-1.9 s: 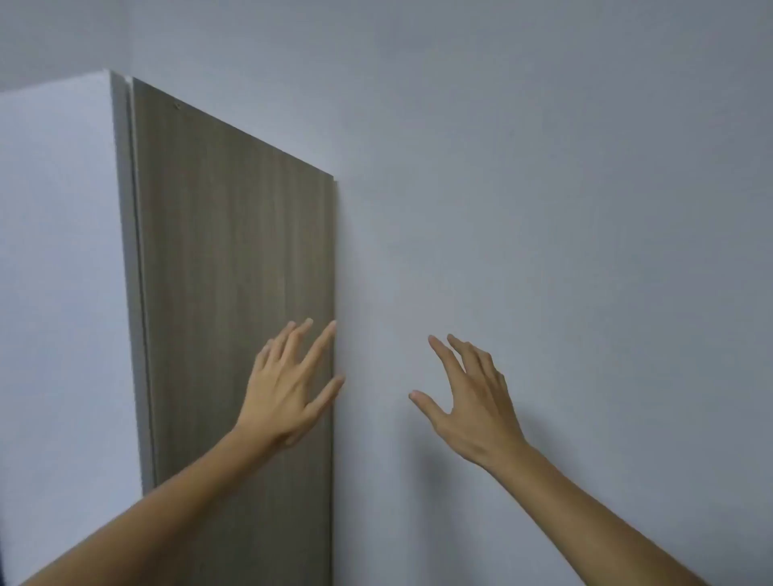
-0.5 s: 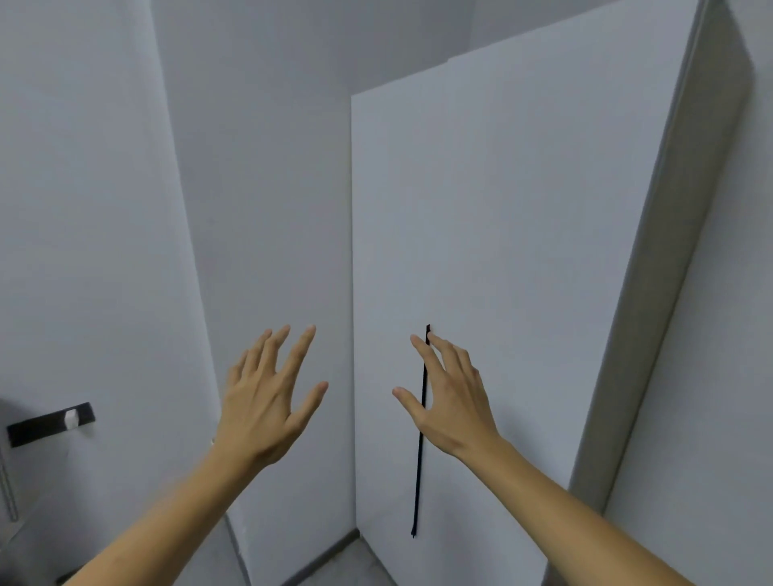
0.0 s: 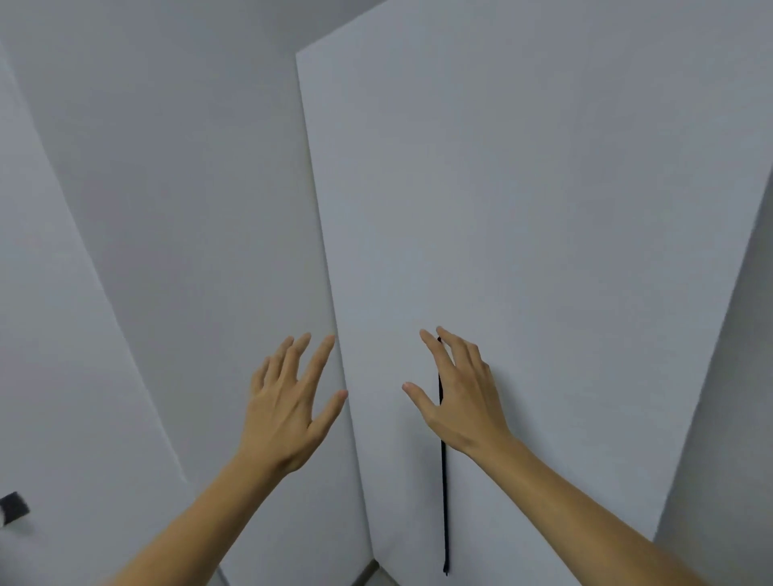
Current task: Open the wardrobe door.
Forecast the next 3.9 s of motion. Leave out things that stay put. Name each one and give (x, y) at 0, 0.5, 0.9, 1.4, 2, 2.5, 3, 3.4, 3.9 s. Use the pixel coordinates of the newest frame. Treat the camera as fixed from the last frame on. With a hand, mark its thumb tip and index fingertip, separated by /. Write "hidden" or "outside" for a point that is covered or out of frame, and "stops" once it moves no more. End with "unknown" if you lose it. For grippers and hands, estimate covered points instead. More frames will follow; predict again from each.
white wardrobe door with black handle: (580, 266) (580, 266) (580, 266) (587, 294) (550, 299) (595, 363) (694, 527) (675, 517) (661, 296)
left hand: (340, 386)/(325, 334) (379, 334)/(374, 297) (401, 322)/(405, 288) (419, 315)/(427, 279) (403, 312)/(408, 260) (439, 356)/(449, 268) outside outside (462, 385)/(503, 321)
right hand: (408, 380)/(427, 330) (411, 368)/(432, 329) (410, 360)/(437, 334) (405, 354)/(434, 338) (384, 399)/(396, 393) (422, 527)/(452, 509) outside outside (411, 576)/(448, 535)

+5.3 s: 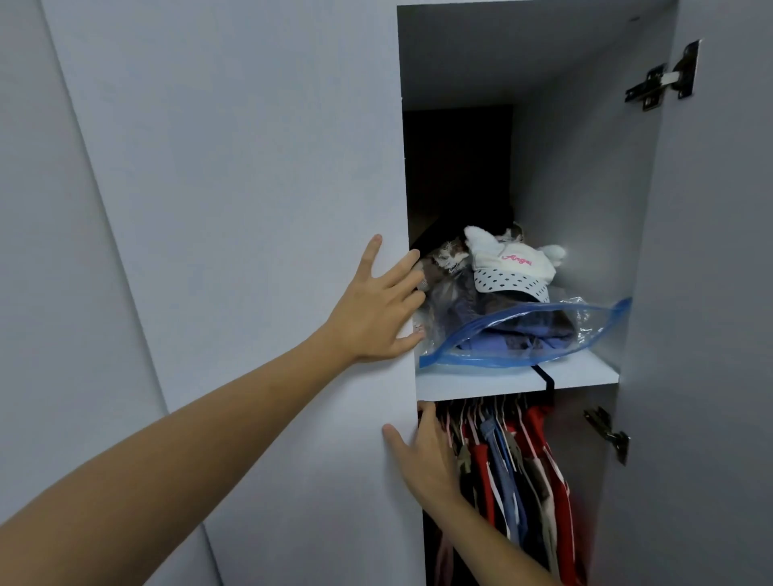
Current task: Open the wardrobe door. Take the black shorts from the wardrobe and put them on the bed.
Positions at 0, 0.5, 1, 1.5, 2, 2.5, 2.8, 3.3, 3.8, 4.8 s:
plain white wardrobe door: (266, 278) (251, 310) (183, 359) (62, 450) (42, 474) (9, 494) stops
left hand: (422, 326)/(401, 297) (408, 407)/(374, 353) (279, 536)/(219, 453) outside outside outside outside/(166, 551) outside/(358, 585) outside/(388, 573) (411, 513)/(393, 487)
right hand: (388, 427)/(407, 411) (374, 522)/(388, 506) outside/(279, 585) outside outside outside outside outside outside/(491, 544) (412, 468)/(415, 443)

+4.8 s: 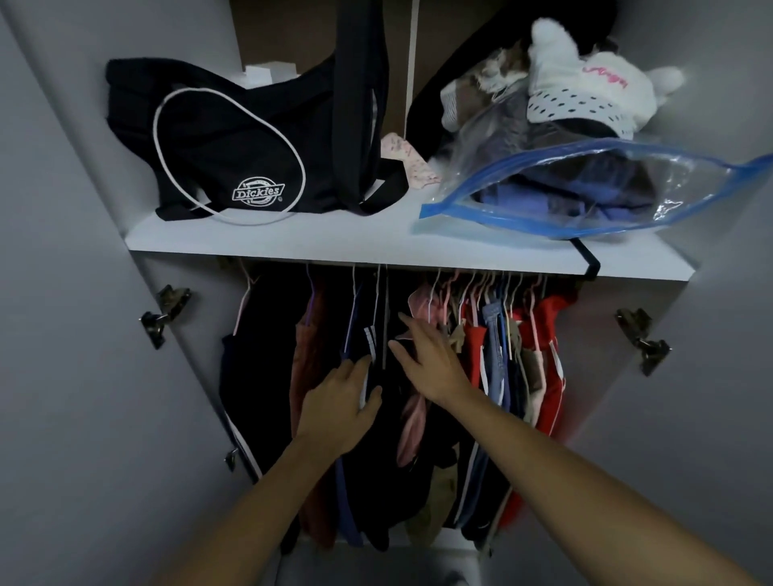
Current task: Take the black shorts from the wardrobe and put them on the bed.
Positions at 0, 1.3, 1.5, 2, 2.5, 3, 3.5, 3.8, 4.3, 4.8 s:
black shorts on gray hanger: (385, 447) (375, 410) (368, 415) (339, 449) (267, 516) outside outside outside hidden hidden
left hand: (379, 384)/(366, 355) (364, 353)/(359, 355) (364, 342)/(354, 350) (326, 367)/(314, 357) (235, 436)/(226, 456) outside unknown
right hand: (391, 340)/(401, 315) (373, 296)/(376, 296) (375, 295)/(375, 298) (371, 306)/(363, 300) (374, 338)/(381, 314) (351, 393)/(348, 376) outside outside unknown

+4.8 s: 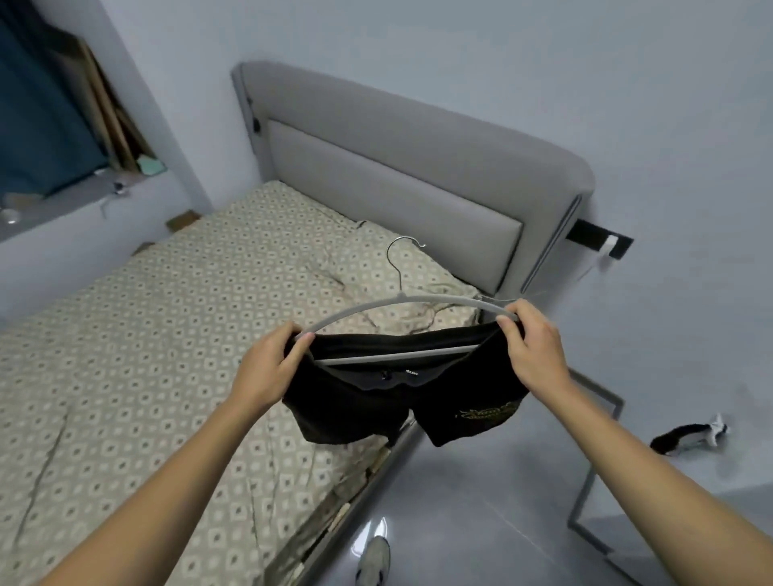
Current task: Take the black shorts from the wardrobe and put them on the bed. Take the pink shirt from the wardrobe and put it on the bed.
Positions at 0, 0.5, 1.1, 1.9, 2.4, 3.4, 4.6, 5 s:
black shorts on gray hanger: (405, 393) (320, 481) (260, 456) (250, 421) (265, 429) (212, 407) hidden hidden
left hand: (310, 334)/(309, 345) (183, 460)/(184, 482) (175, 486)/(151, 458) (144, 436)/(139, 425) (160, 434)/(157, 428) (192, 323)/(189, 303) outside outside
right hand: (501, 318)/(504, 326) (380, 346)/(387, 352) (291, 341)/(299, 347) (244, 325)/(254, 327) (245, 344)/(247, 343) (262, 306)/(272, 286) outside outside

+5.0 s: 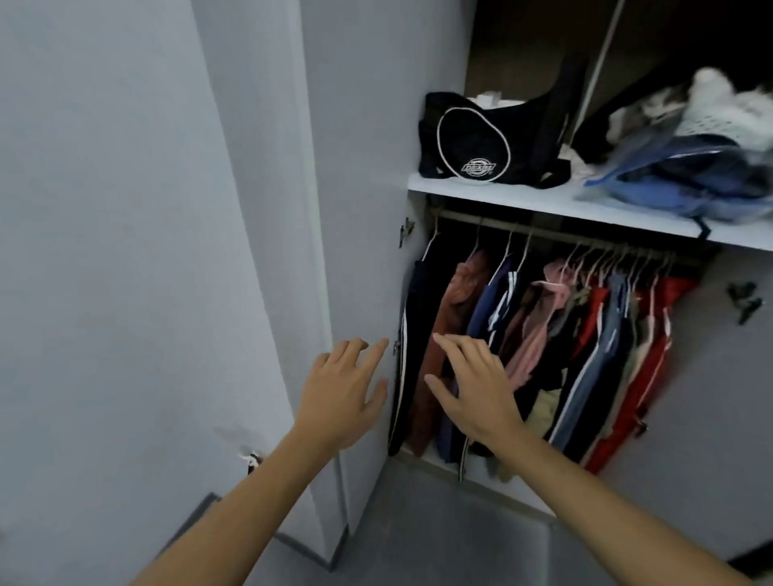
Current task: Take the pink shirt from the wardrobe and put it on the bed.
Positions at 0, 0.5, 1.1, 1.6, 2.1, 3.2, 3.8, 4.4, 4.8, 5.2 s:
pink shirt on white hanger: (534, 332) (534, 332) (534, 332) (528, 341) (542, 351) (563, 354) (593, 370) (613, 452) outside outside
left hand: (384, 377)/(380, 340) (482, 322)/(479, 298) (538, 291)/(538, 276) (553, 279)/(558, 257) (572, 286)/(567, 267) (575, 260)/(569, 267) (614, 284)/(603, 288) (665, 356)/(657, 357) (736, 516)/(715, 511) outside
right hand: (429, 372)/(439, 334) (531, 325)/(545, 304) (562, 303)/(573, 293) (548, 297)/(565, 288) (579, 321)/(590, 299) (608, 281)/(614, 297) (689, 339)/(698, 362) (730, 453)/(741, 433) outside unknown

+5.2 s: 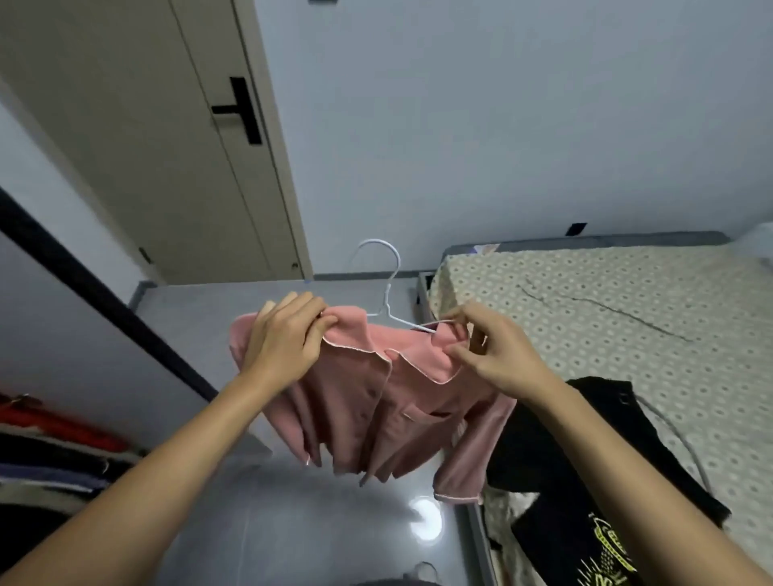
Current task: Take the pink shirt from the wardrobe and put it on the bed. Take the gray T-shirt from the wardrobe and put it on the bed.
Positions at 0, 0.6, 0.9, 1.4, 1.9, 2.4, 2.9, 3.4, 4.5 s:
pink shirt on white hanger: (374, 399) (515, 409) (558, 436) (570, 464) (592, 476) (584, 483) (563, 455) (563, 455) hidden
left hand: (326, 314)/(317, 326) (539, 335)/(524, 333) (581, 351)/(559, 343) (642, 374)/(616, 359) (693, 408)/(669, 395) (683, 408)/(679, 402) (653, 335)/(646, 323) (441, 286)/(427, 265) outside
right hand: (447, 352)/(455, 339) (630, 427)/(632, 424) (664, 473)/(667, 473) (723, 488)/(727, 494) (754, 482)/(752, 490) (759, 491)/(760, 492) (701, 382)/(709, 371) (492, 281)/(494, 265) outside

